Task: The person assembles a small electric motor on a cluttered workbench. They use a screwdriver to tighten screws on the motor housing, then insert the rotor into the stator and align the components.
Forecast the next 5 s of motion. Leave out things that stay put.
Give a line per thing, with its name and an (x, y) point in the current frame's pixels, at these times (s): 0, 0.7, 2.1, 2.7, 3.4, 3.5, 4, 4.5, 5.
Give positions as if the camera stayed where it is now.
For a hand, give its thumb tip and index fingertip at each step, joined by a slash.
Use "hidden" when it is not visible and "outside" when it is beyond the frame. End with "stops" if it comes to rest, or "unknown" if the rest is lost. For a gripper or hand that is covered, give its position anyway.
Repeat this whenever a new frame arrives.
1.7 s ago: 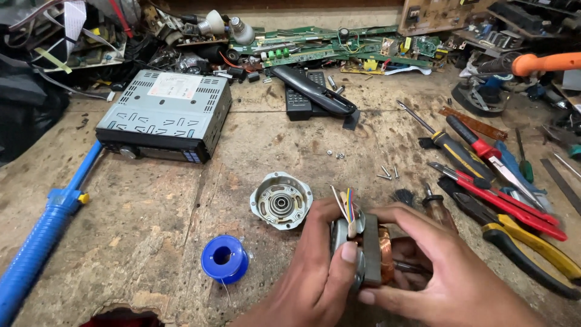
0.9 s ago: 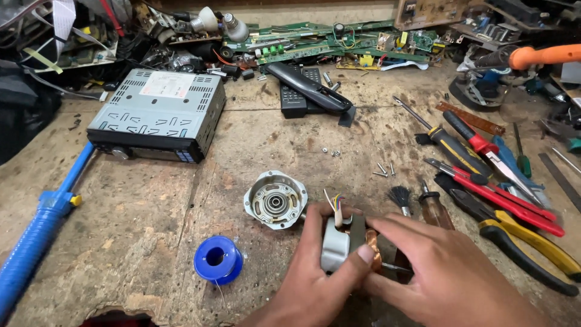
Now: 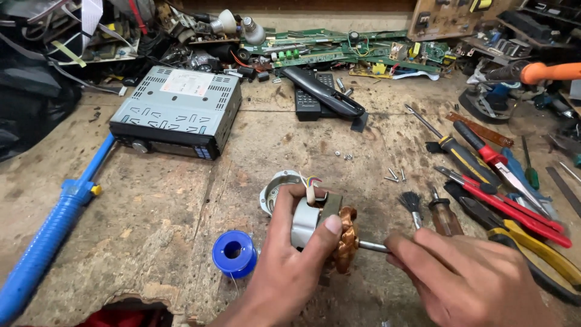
electric motor with copper windings and shaft: (330, 233) (319, 235) (326, 249) (299, 223) stops
left hand: (336, 217)/(325, 200) (308, 196)/(318, 210) (343, 231)/(320, 219) (303, 198)/(297, 194) (306, 197)/(302, 193) (306, 197)/(302, 191) (305, 197)/(300, 194) (308, 196)/(301, 193) (303, 194)/(297, 193)
right hand: (408, 250)/(396, 245) (413, 257)/(485, 155) (360, 261)/(356, 253) (388, 244)/(385, 230) (392, 241)/(388, 232) (390, 235)/(386, 230) (407, 226)/(383, 227) (403, 232)/(384, 236) (381, 239)/(370, 220)

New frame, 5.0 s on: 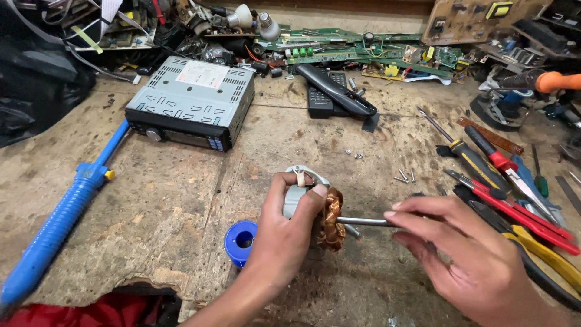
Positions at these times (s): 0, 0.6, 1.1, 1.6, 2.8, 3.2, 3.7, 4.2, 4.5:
electric motor with copper windings and shaft: (317, 215) (313, 215) (313, 214) (314, 214) (296, 200) (275, 198) (271, 199) (277, 199) (276, 201)
silver motor end housing with mounting pin: (309, 179) (309, 179) (309, 179) (309, 179) (309, 179) (307, 194) (327, 210) (342, 219) (347, 220)
left hand: (321, 188)/(313, 187) (318, 189)/(308, 187) (317, 188)/(309, 187) (319, 188)/(313, 186) (297, 179)/(291, 176) (271, 172)/(265, 166) (265, 175)/(260, 171) (271, 176)/(266, 171) (272, 178)/(264, 172)
right hand: (398, 236)/(389, 216) (409, 228)/(410, 220) (405, 232)/(405, 217) (404, 227)/(404, 216) (449, 192)/(388, 197) (344, 230)/(346, 214) (365, 245)/(374, 239) (388, 252)/(398, 250) (391, 250)/(396, 255)

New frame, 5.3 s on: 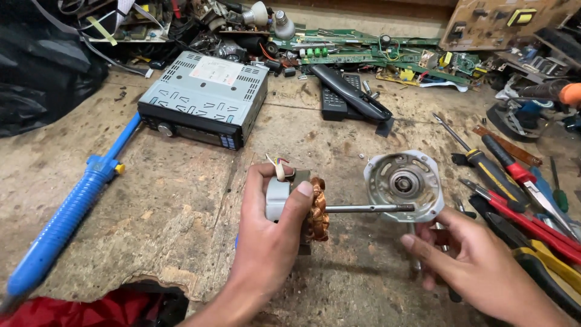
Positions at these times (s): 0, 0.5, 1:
silver motor end housing with mounting pin: (404, 185) (418, 193) (407, 205)
right hand: (406, 242)/(415, 243) (398, 255)/(404, 247) (388, 260)/(390, 244)

